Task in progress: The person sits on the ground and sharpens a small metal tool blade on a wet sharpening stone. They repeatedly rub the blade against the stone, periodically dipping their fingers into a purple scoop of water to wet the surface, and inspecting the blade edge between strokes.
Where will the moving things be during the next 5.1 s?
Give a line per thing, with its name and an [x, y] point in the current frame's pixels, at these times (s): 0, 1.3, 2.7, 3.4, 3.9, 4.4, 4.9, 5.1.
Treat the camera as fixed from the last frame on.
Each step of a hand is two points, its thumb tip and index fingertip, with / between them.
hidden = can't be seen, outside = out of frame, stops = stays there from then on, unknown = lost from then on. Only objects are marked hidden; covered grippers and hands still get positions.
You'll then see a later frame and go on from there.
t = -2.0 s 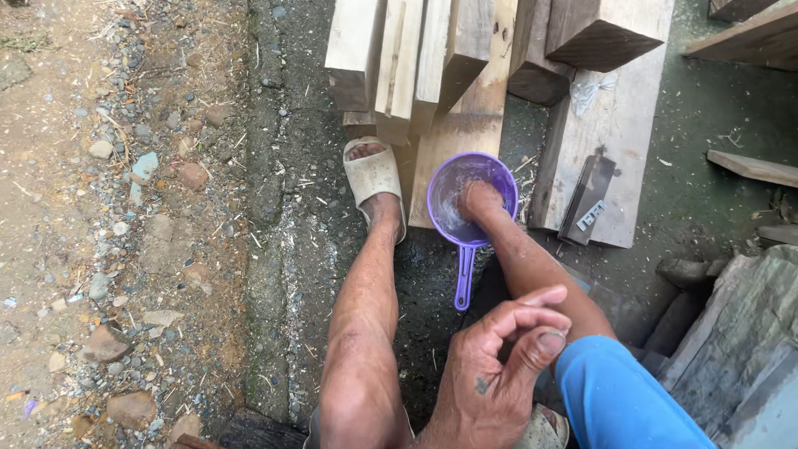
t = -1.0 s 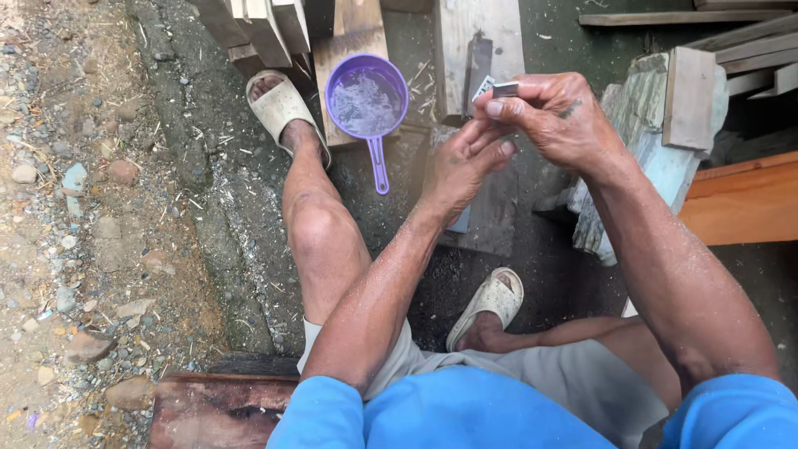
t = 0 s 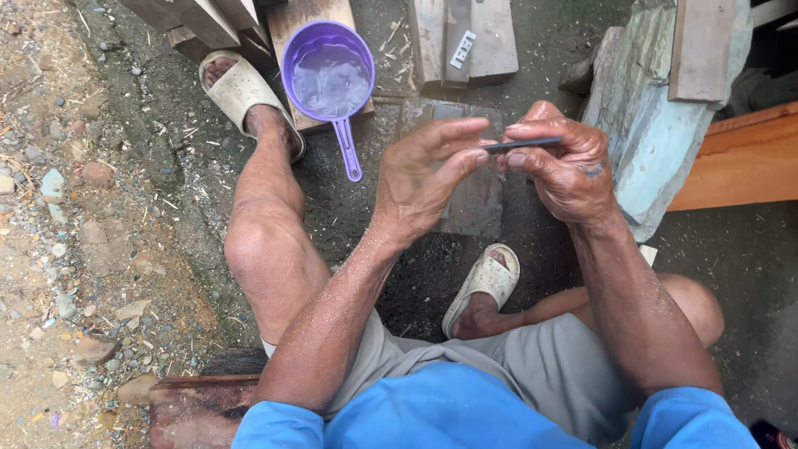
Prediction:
small slotted metal planer blade: [519, 145] [443, 193] [443, 144] [443, 204] [439, 178] [440, 146] [446, 131] [447, 207]
left hand: [480, 160]/[482, 133] [430, 181]/[434, 174] [422, 142]/[427, 131] [429, 168]/[436, 172] [419, 161]/[430, 159] [422, 141]/[428, 143] [424, 139]/[430, 139] [434, 165]/[437, 170]
right hand: [514, 162]/[517, 136] [457, 207]/[459, 201] [459, 175]/[461, 178] [463, 200]/[466, 202] [456, 190]/[460, 191] [457, 165]/[461, 172] [458, 166]/[462, 169] [463, 196]/[465, 197]

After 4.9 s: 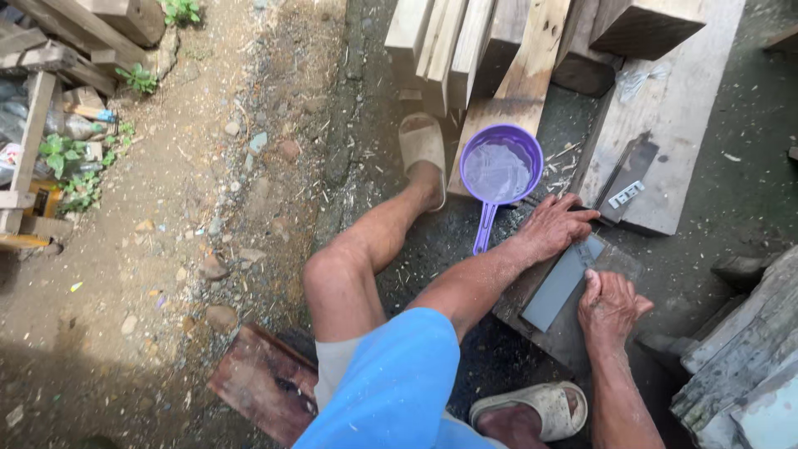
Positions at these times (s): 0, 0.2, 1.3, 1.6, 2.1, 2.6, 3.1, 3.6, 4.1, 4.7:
small slotted metal planer blade: [583, 254] [550, 321] [582, 257] [546, 321] [560, 289] [580, 262] [584, 265] [559, 285] [556, 297] [549, 297]
left hand: [559, 251]/[564, 254] [558, 278]/[558, 283] [570, 248]/[566, 248] [551, 288]/[552, 293] [553, 273]/[555, 272] [565, 256]/[559, 255] [570, 252]/[567, 254] [550, 262]/[553, 261] [552, 275]/[561, 269] [541, 275]/[540, 274]
right hand: [579, 291]/[582, 295] [571, 320]/[571, 321] [583, 290]/[587, 297] [562, 325]/[562, 336] [567, 309]/[569, 315] [580, 293]/[583, 305] [581, 298]/[584, 314] [566, 305]/[565, 312] [567, 317]/[563, 317] [564, 308]/[562, 313]

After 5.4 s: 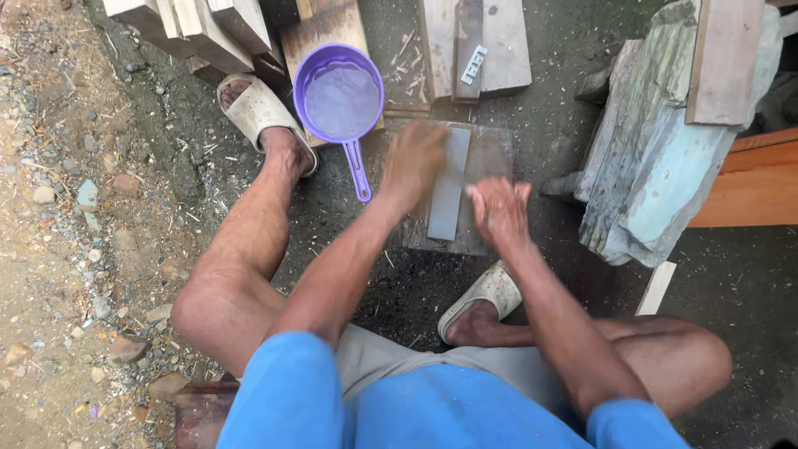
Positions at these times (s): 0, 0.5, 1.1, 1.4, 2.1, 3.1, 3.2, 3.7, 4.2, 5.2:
small slotted metal planer blade: [456, 177] [450, 207] [454, 180] [451, 218] [451, 144] [470, 137] [480, 165] [463, 224] [495, 233] [749, 183]
left hand: [440, 171]/[440, 167] [431, 190]/[438, 186] [435, 167]/[437, 171] [435, 192]/[438, 196] [433, 147]/[432, 149] [455, 126]/[456, 113] [456, 191]/[459, 171] [442, 222]/[446, 207] [479, 244]/[484, 222] [145, 188]/[132, 171]
right hand: [471, 194]/[479, 209] [466, 213]/[470, 217] [470, 193]/[471, 195] [465, 216]/[468, 219] [461, 170]/[467, 176] [486, 139]/[478, 152] [511, 160]/[502, 177] [478, 247]/[475, 225] [513, 252]/[523, 246] [773, 208]/[779, 203]

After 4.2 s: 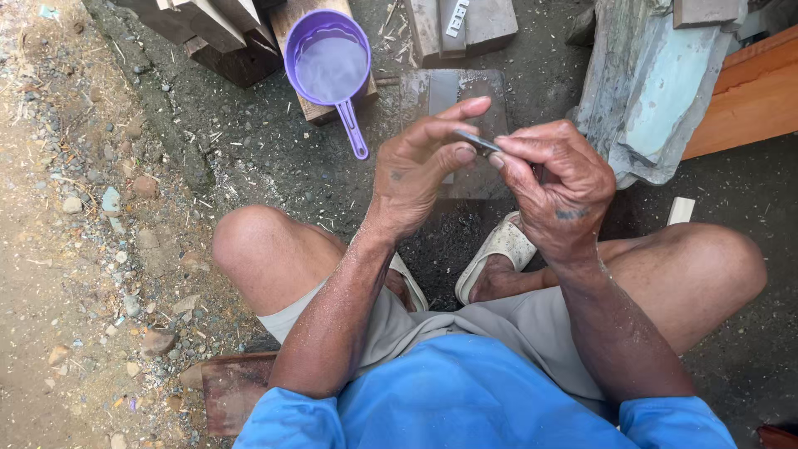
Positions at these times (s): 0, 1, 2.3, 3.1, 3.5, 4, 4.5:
small slotted metal planer blade: [480, 143] [739, 55] [338, 65] [467, 100] [491, 129] [490, 136] [486, 134]
left hand: [466, 159]/[469, 137] [143, 133]/[130, 120] [234, 52]/[211, 41] [466, 112]/[476, 101] [462, 149]/[467, 125] [471, 154]/[467, 127] [464, 152]/[460, 125]
right hand: [500, 159]/[508, 148] [767, 74]/[773, 69] [332, 51]/[323, 48] [481, 87]/[484, 74] [503, 135]/[500, 117] [509, 144]/[517, 118] [511, 138]/[513, 124]

